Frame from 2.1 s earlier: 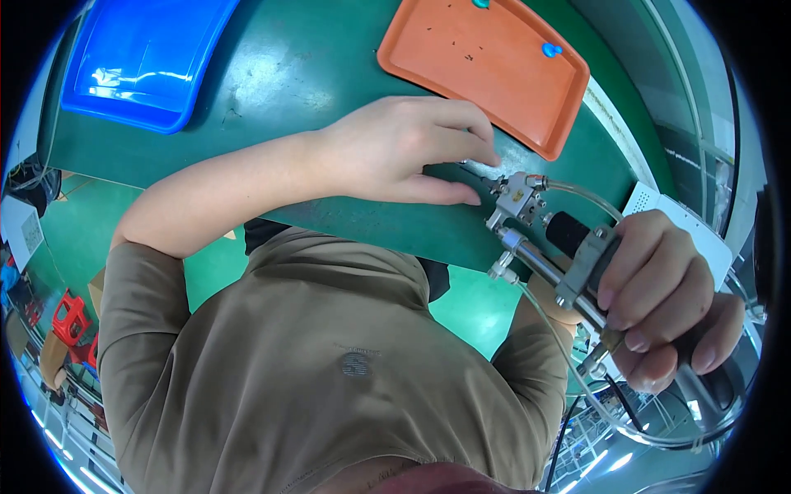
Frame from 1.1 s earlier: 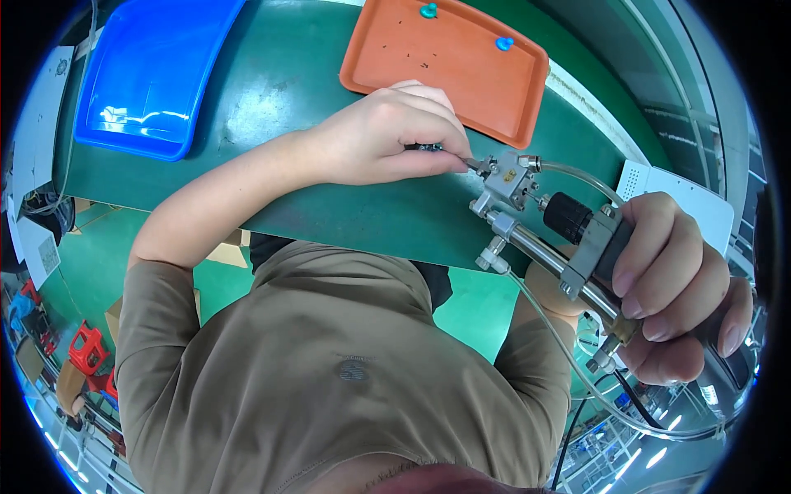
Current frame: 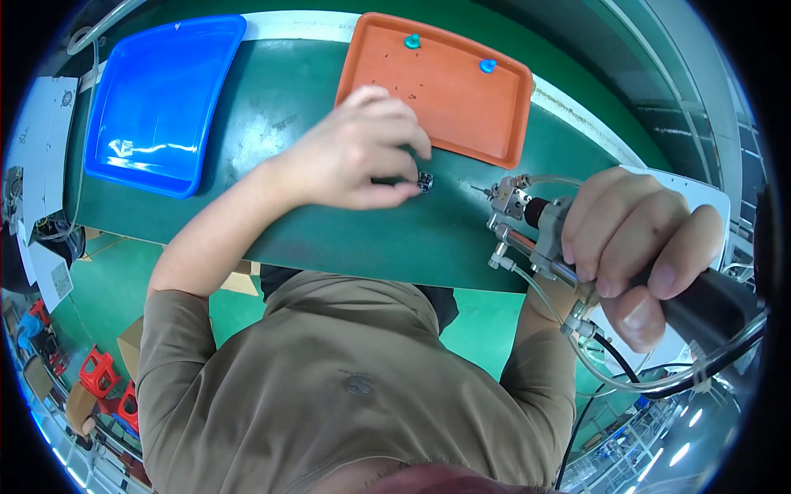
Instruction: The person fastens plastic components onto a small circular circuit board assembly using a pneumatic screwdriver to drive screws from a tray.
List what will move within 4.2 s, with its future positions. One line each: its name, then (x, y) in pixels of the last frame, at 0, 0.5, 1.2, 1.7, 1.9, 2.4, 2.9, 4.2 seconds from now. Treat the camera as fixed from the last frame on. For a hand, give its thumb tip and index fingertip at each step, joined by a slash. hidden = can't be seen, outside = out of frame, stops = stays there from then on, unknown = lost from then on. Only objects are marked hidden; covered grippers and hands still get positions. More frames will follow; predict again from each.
pneumatic screwdriver: (559, 228) (554, 230) (495, 219) (485, 223) (481, 226) (456, 238) (568, 294) (561, 225)
small round circuit board assembly: (425, 182) (424, 181) (426, 181) (426, 182) (427, 185) (336, 118) (230, 57) hidden
left hand: (400, 185)/(406, 175) (404, 192)/(410, 182) (414, 195)/(415, 185) (415, 193)/(418, 184) (417, 195)/(418, 185) (408, 189)/(403, 188) (244, 75)/(243, 74) (147, 16)/(144, 7)
right hand: (627, 325)/(674, 277) (637, 325)/(696, 305) (571, 302)/(627, 275) (549, 308)/(602, 299) (545, 307)/(598, 285) (494, 305)/(554, 293) (619, 357)/(663, 343) (652, 319)/(689, 276)

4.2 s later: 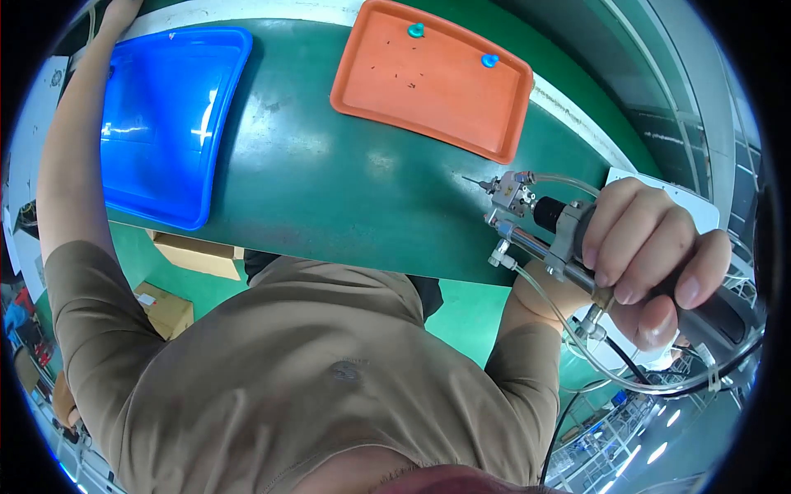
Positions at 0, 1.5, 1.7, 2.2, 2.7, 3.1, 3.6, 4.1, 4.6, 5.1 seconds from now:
pneumatic screwdriver: (571, 232) (574, 239) (573, 239) (568, 229) (563, 249) (592, 261) (654, 231) (577, 245) (625, 238) (560, 236)
left hand: (128, 1)/outside (420, 115)/(419, 100) (408, 184)/(416, 167) (400, 197)/(411, 190) (457, 199)/(462, 182) (462, 205)/(470, 193) (524, 177)/(529, 140) (393, 142)/(420, 136) (412, 171)/(426, 164) (407, 203)/(419, 186)
right hand: (648, 320)/(683, 286) (646, 336)/(682, 311) (636, 323)/(668, 299) (659, 313)/(690, 280) (654, 352)/(676, 314) (681, 367)/(698, 331) (742, 311)/(722, 305) (656, 350)/(678, 311) (713, 327)/(722, 299) (647, 350)/(672, 296)

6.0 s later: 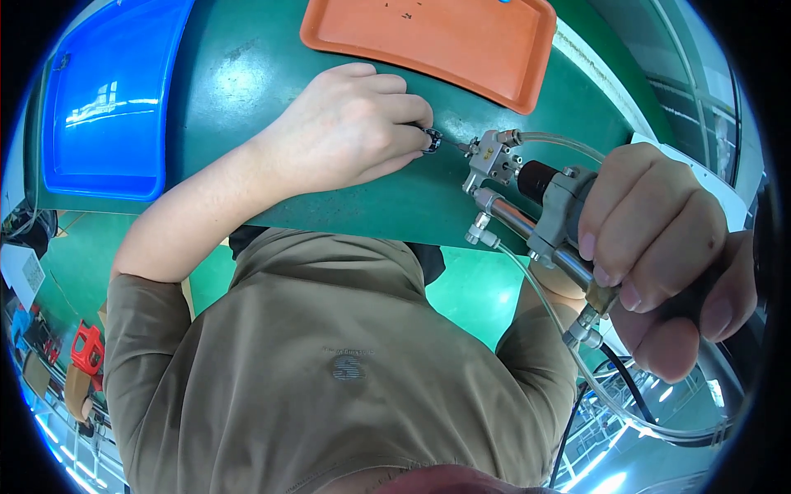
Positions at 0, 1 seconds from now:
pneumatic screwdriver: (562, 210) (537, 197)
right hand: (644, 431)/(712, 383) (638, 389)/(704, 311)

